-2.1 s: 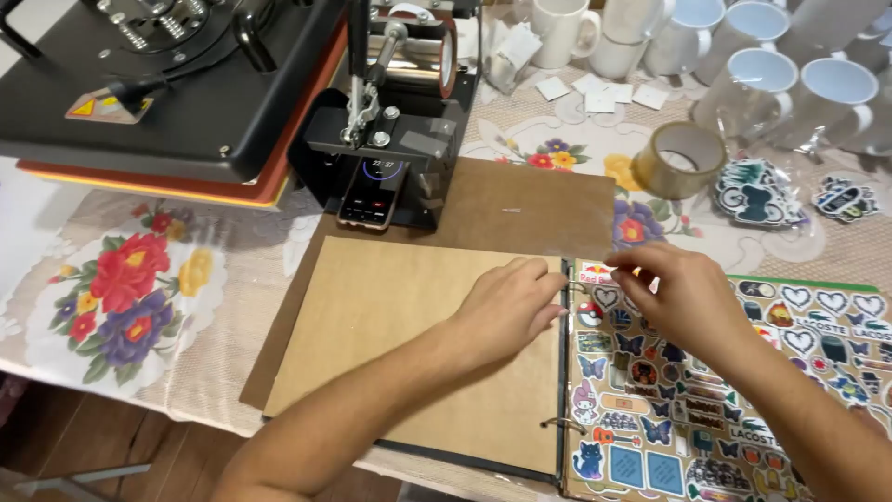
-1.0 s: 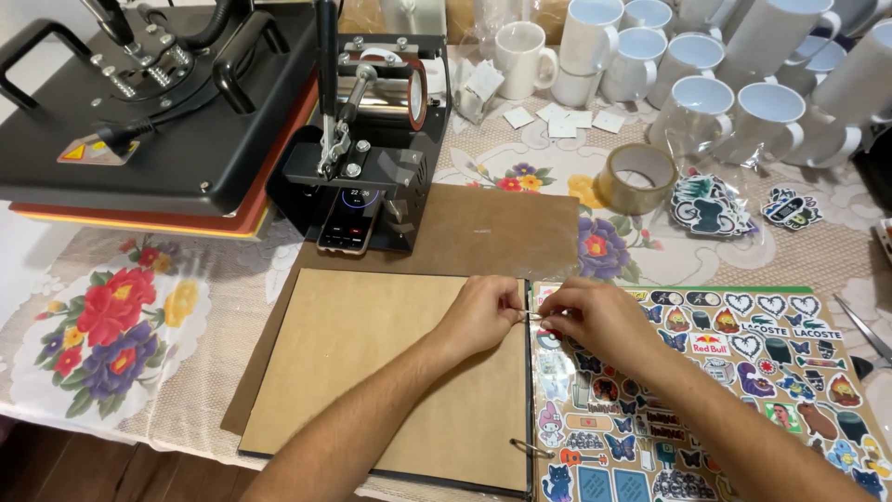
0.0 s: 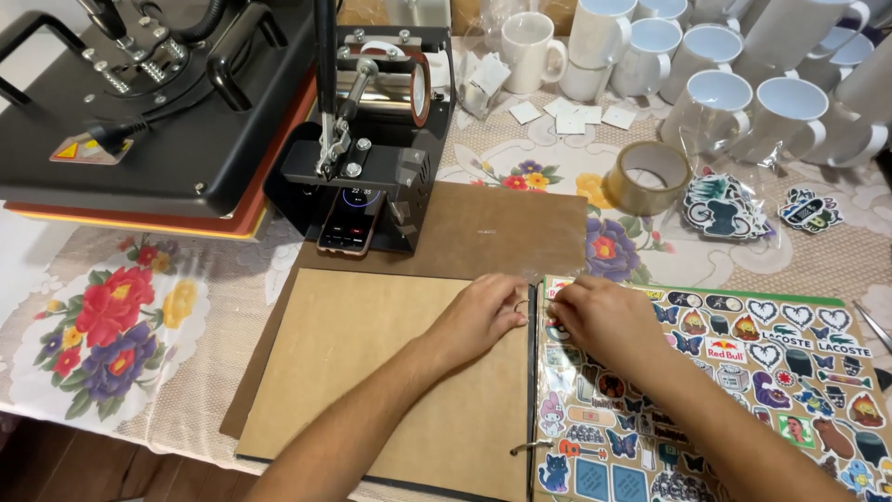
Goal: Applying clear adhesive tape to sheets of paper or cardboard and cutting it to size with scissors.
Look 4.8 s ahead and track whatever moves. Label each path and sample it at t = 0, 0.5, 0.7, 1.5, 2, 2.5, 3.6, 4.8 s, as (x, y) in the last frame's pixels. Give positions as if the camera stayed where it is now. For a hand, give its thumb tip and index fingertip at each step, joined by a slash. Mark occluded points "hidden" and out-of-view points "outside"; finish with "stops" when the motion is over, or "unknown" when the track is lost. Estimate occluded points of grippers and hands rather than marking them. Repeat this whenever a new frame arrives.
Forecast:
black ring binder sticker album: (534, 393) (533, 388) (533, 378) (536, 375) (541, 374) (538, 375) (539, 373) (545, 383)
kraft sheet with stickers on one side: (390, 379) (390, 379) (390, 379) (390, 379) (390, 379) (390, 379) (390, 379) (395, 348)
left hand: (524, 318)/(527, 293) (518, 443)/(517, 441) (517, 429)/(519, 428) (519, 428)/(517, 426) (515, 492)/(523, 473) (509, 440)/(513, 415) (517, 432)/(515, 423) (493, 441)/(491, 443)
right hand: (560, 307)/(570, 308) (548, 455)/(553, 448) (544, 432)/(550, 428) (557, 434)/(564, 427) (557, 470)/(571, 453) (554, 426)/(556, 438) (547, 426)/(564, 430) (555, 424)/(543, 419)

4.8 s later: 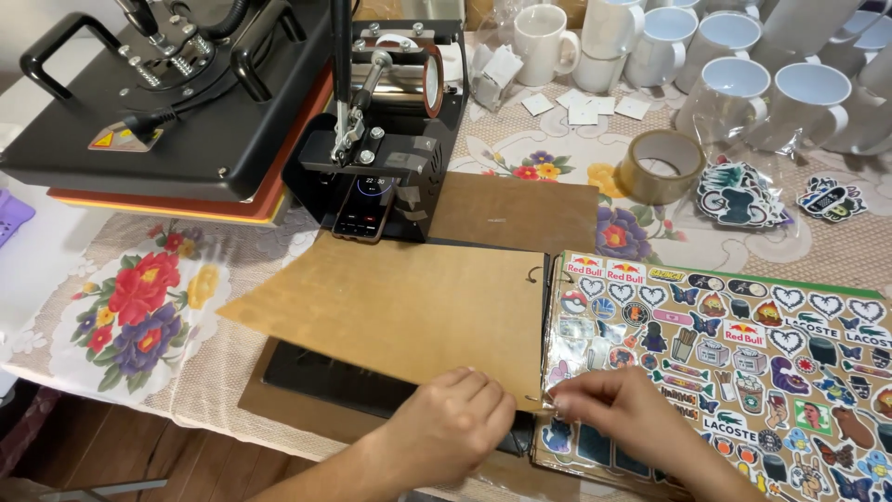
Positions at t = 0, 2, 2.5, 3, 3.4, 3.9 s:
kraft sheet with stickers on one side: (397, 310) hidden (781, 336) (780, 362) (744, 355) (744, 355)
left hand: (495, 412)/(493, 415) (501, 376)/(471, 370) (525, 412)/(533, 409) (541, 419)/(534, 413) (514, 411)/(508, 408) (499, 411)/(519, 413)

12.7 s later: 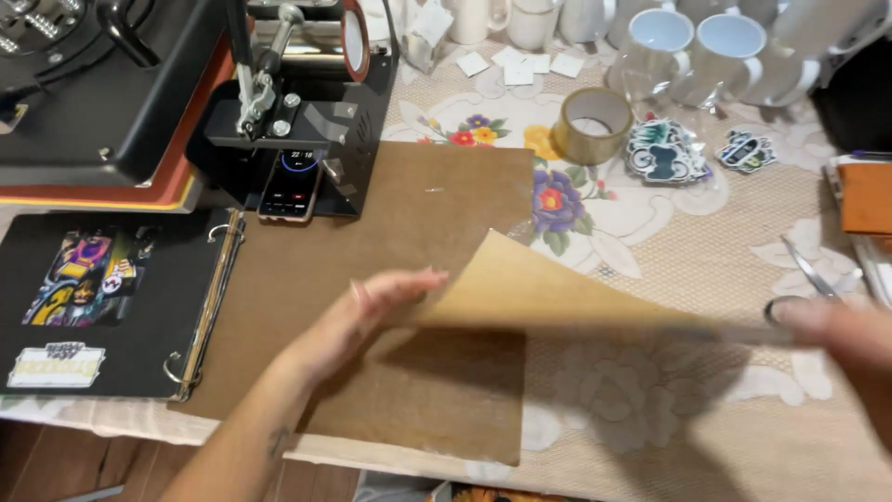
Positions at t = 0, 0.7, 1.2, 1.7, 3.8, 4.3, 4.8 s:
kraft sheet with stickers on one side: (571, 304) (625, 190) (559, 315) (543, 326) (530, 337) (543, 339) (259, 355)
left hand: (356, 295)/(431, 282) (436, 133)/(440, 95) (407, 338)/(423, 345) (420, 345)/(432, 347) (343, 354)/(357, 329) (424, 356)/(434, 344) (82, 421)/(102, 378)
right hand: (798, 332)/(758, 326) (845, 68)/(878, 7) (698, 474)/(671, 429) (685, 397)/(656, 350) unknown

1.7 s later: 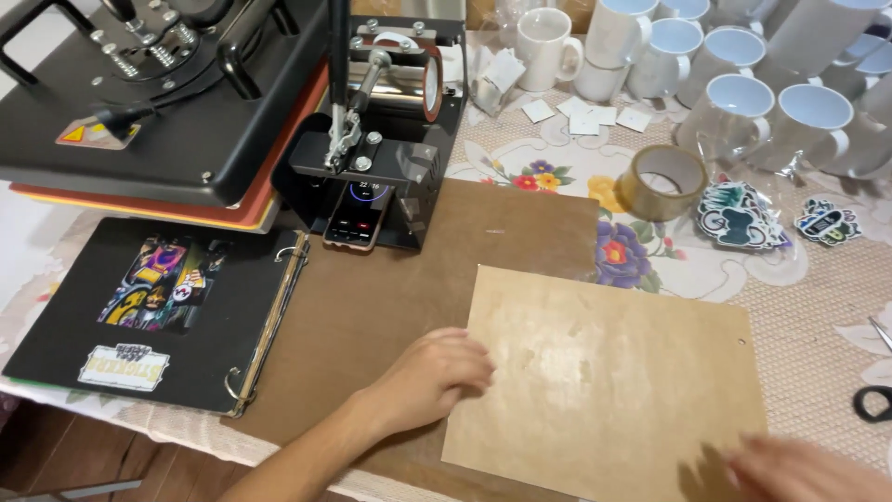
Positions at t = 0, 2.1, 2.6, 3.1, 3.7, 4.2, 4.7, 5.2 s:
kraft sheet with stickers on one side: (610, 383) (597, 393) (607, 396) (311, 373) (182, 343) stops
glossy brown Teflon sheet: (411, 307) (411, 307) (411, 307) (411, 307) (411, 307) (442, 349) (447, 350) (539, 371)
left hand: (475, 384)/(488, 389) (404, 387)/(414, 360) (481, 398)/(489, 385) (147, 420)/(168, 378) (29, 332)/(13, 323) (419, 253)/(410, 251) (422, 235)/(406, 267) (419, 230)/(406, 261)

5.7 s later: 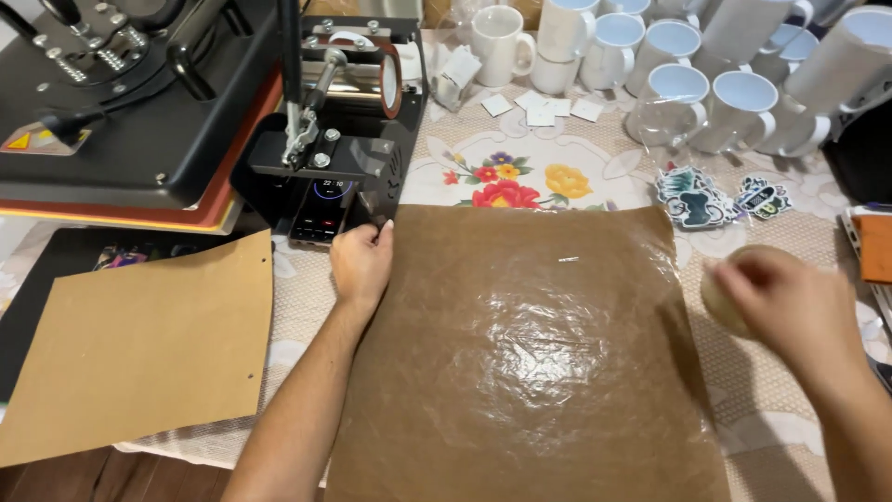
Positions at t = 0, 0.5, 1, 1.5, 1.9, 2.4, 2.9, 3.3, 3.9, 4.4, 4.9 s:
glossy brown Teflon sheet: (530, 363) (527, 333) (523, 322) (529, 311) (513, 309) (514, 336) (516, 336) (516, 327) (528, 331) (526, 336) (527, 340)
roll of clear packing tape: (739, 290) (714, 276) stops
clear plastic bag of stickers: (693, 198) (689, 190) (685, 193) (601, 123) (570, 106) stops
left hand: (389, 223)/(375, 256) (391, 227)/(373, 257) (392, 228)/(386, 244) (393, 227)/(387, 240) (390, 226)/(384, 243) (384, 229)/(364, 264) stops
right hand: (705, 269)/(719, 270) (693, 165)/(706, 157) (679, 158)/(723, 149) (634, 78)/(639, 81) (621, 78)/(644, 74) (613, 226)/(650, 201) (637, 229)/(672, 215) (698, 306)/(695, 282) (731, 336)/(725, 320) (707, 325)/(710, 314) (700, 318)/(691, 318)

